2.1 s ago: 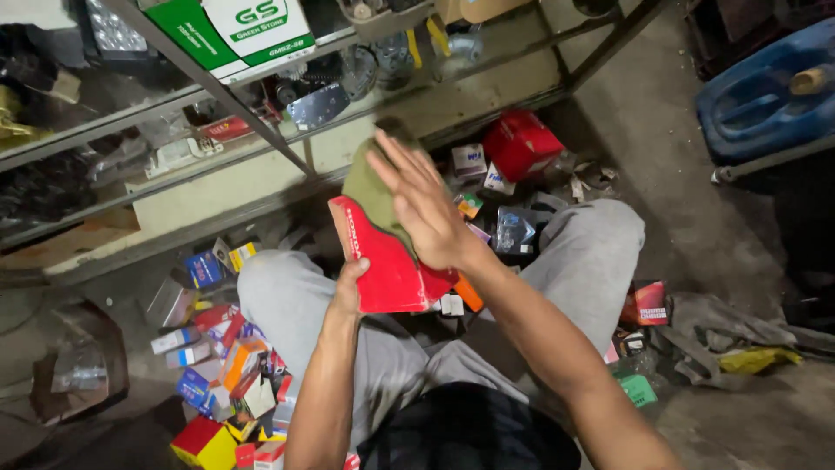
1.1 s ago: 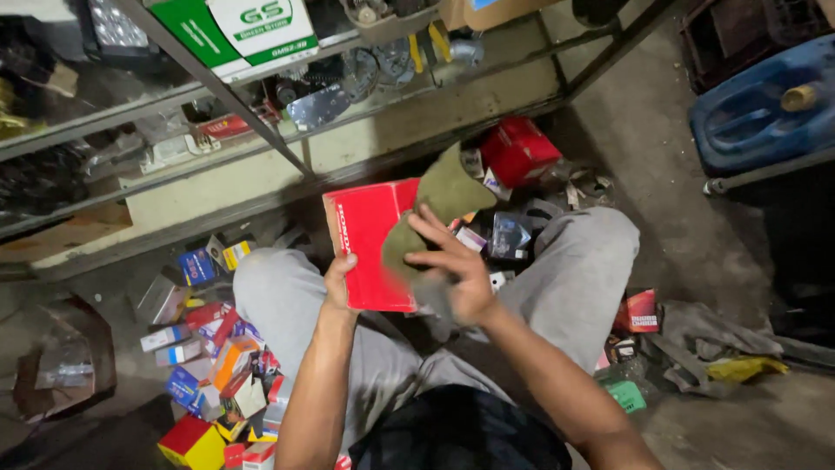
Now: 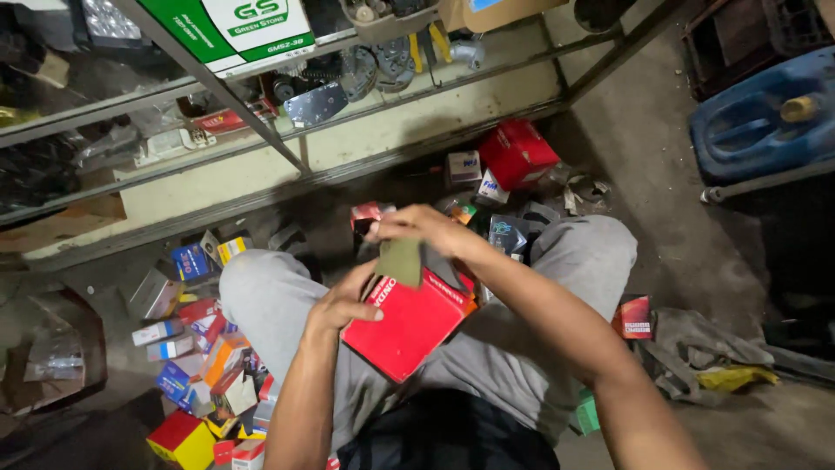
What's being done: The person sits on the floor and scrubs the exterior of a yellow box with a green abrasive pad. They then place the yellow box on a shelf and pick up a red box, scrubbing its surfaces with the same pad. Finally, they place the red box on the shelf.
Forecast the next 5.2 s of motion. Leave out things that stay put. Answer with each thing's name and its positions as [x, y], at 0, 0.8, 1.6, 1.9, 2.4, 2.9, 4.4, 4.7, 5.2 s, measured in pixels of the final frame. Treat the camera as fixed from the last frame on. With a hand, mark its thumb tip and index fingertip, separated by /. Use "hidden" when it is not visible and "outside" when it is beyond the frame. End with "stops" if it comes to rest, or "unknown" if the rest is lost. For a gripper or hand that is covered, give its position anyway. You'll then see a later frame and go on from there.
red Honda parts box: [407, 313] [412, 265] [373, 255] [363, 238] [366, 244] [377, 237] [385, 242] [408, 260] [379, 216]
green and gray scrubbing pad: [403, 258] [446, 213] [393, 189] [442, 219] [393, 198] [407, 239] [449, 237] [473, 261] [443, 225]
left hand: [375, 312]/[401, 262] [403, 271]/[372, 219] [346, 257]/[367, 240] [325, 247]/[347, 226] [349, 240]/[368, 227] [360, 248]/[360, 213] [367, 279]/[363, 227] [376, 288]/[386, 241] [341, 243]/[354, 204]
right hand: [382, 224]/[372, 225] [454, 224]/[420, 225] [419, 198]/[412, 174] [435, 219]/[420, 208] [401, 210]/[402, 169] [418, 234]/[413, 211] [440, 222]/[421, 223] [439, 239]/[419, 231] [426, 215]/[413, 204]

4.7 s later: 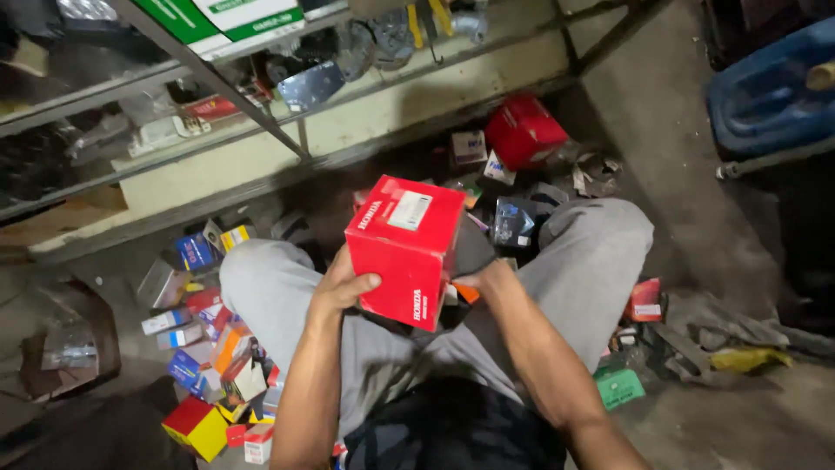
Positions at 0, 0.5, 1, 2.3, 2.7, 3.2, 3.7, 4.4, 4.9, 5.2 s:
red Honda parts box: [404, 248] [373, 204] [347, 203] [385, 233] [383, 247] [395, 285] [388, 259] [383, 237] [360, 206] [361, 205]
green and gray scrubbing pad: [471, 248] [440, 211] [413, 238] [409, 231] [414, 174] [402, 239] [466, 223] [425, 185] [435, 223] [427, 212]
left hand: [371, 278]/[382, 229] [334, 233]/[348, 193] [323, 238]/[343, 204] [336, 224]/[351, 198] [345, 245]/[373, 228] [358, 257]/[382, 237] [347, 253]/[373, 221] [361, 233]/[363, 204] [331, 224]/[308, 204] [326, 227]/[332, 199]
right hand: [436, 226]/[416, 218] [423, 201]/[409, 190] [422, 221]/[424, 193] [438, 203]/[423, 172] [422, 172]/[420, 171] [376, 212]/[354, 203] [415, 199]/[392, 198] [392, 186]/[386, 156] [415, 200]/[412, 178] [401, 201]/[382, 185]

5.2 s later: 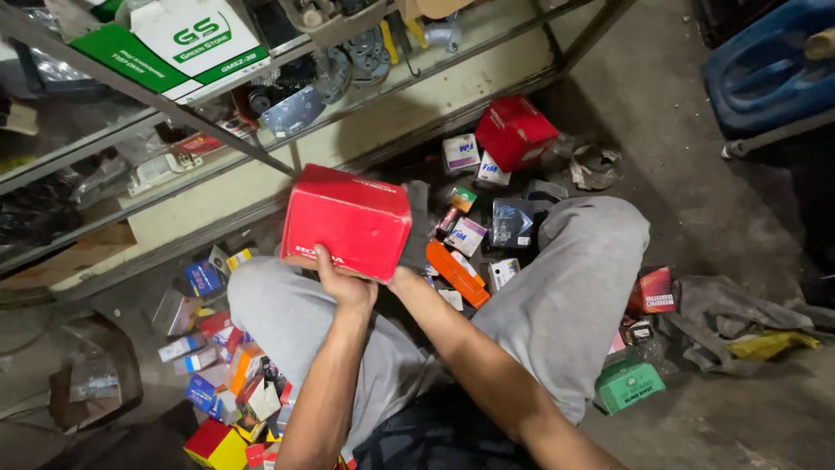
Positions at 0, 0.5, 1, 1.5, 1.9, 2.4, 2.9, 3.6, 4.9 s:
red Honda parts box: [347, 223] [381, 203] [402, 224] [380, 211] [375, 235] [369, 238] [341, 208] [347, 196] hidden
green and gray scrubbing pad: [416, 225] [443, 207] [476, 200] [420, 228] [430, 220] [409, 169] [420, 220] [413, 261] [443, 259]
left hand: [313, 248]/[320, 220] [328, 253]/[344, 214] [379, 238]/[353, 209] [368, 243]/[348, 225] [343, 243]/[331, 194] [327, 244]/[353, 220] [316, 234]/[333, 203] [330, 226]/[317, 193] unknown
right hand: [389, 215]/[370, 201] [432, 229]/[439, 189] [471, 197]/[457, 186] [403, 243]/[405, 218] [421, 247]/[410, 226] [401, 161]/[384, 172] [414, 214]/[409, 191] [429, 244]/[413, 236] [456, 243]/[435, 241]

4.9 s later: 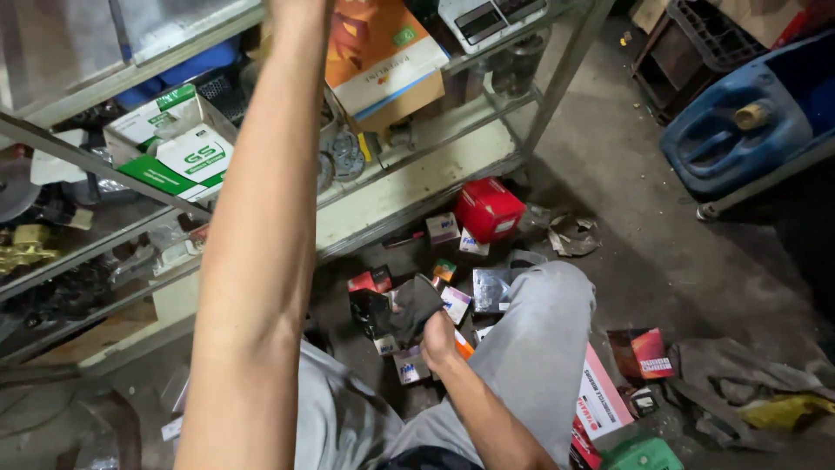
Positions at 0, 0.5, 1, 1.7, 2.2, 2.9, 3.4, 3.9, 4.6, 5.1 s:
green and gray scrubbing pad: [414, 308] [414, 310] [415, 300] [446, 274] [437, 286] [491, 260] [593, 198] [614, 189] [627, 234] [618, 243]
right hand: [424, 293]/[406, 292] [426, 298]/[409, 291] [431, 286]/[409, 284] [448, 299]/[452, 288] [441, 292]/[446, 279] [514, 237]/[528, 222] [552, 170]/[570, 155] [590, 156]/[605, 152] [578, 213]/[593, 202] [545, 221]/[559, 197]

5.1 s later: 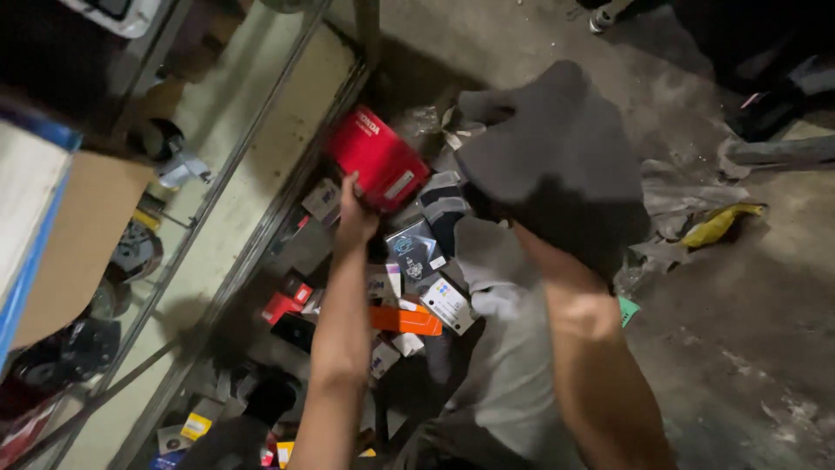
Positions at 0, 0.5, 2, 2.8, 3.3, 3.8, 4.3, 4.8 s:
green and gray scrubbing pad: [555, 163] [293, 317] [329, 303] [292, 382] [250, 446] [287, 413] [301, 320] [300, 417]
red Honda parts box: [377, 159] [187, 338] outside outside outside outside outside outside
left hand: [355, 172]/[373, 164] [226, 327]/[276, 269] [258, 420]/[255, 343] [264, 375]/[180, 351] [229, 383]/[182, 341] [178, 407]/[197, 354] [222, 382]/[235, 327] [194, 397]/[221, 343]
right hand: [449, 178]/[451, 129] [308, 349]/[263, 294] [243, 325]/[248, 309] [225, 380]/[201, 367] [162, 433]/[147, 438] [253, 425]/[214, 396] [269, 350]/[244, 319] [234, 437]/[187, 404]

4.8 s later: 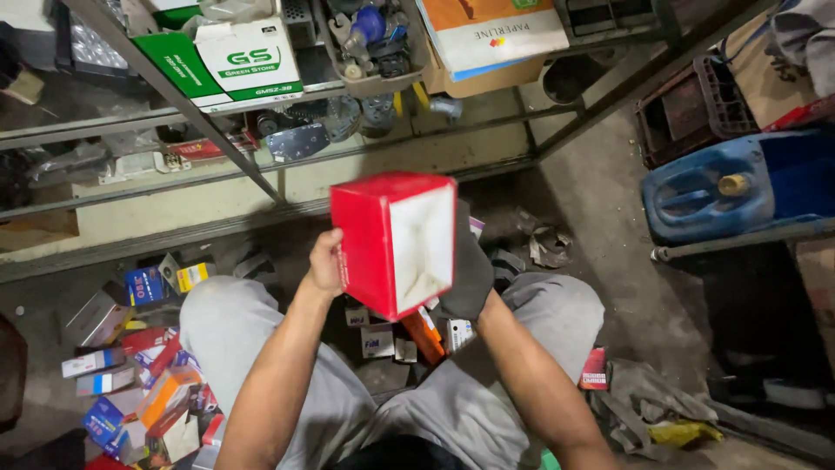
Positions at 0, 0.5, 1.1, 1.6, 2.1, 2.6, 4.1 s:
green and gray scrubbing pad: [470, 268] [458, 261] [472, 236] [442, 267] [446, 253] [488, 259] [485, 236]
red Honda parts box: [394, 244] [403, 246] [411, 248] [408, 253] [413, 270] [415, 249] [407, 218]
left hand: [339, 229]/[374, 221] [389, 246]/[376, 202] [386, 237]/[373, 205] [415, 287]/[384, 209] [408, 302]/[394, 219] [368, 230]/[369, 203] [387, 241]/[392, 224]
right hand: [412, 250]/[420, 208] [420, 236]/[445, 195] [465, 200]/[454, 199] [419, 272]/[415, 216] [441, 243]/[434, 230] [456, 227]/[441, 203] [486, 193]/[466, 203]

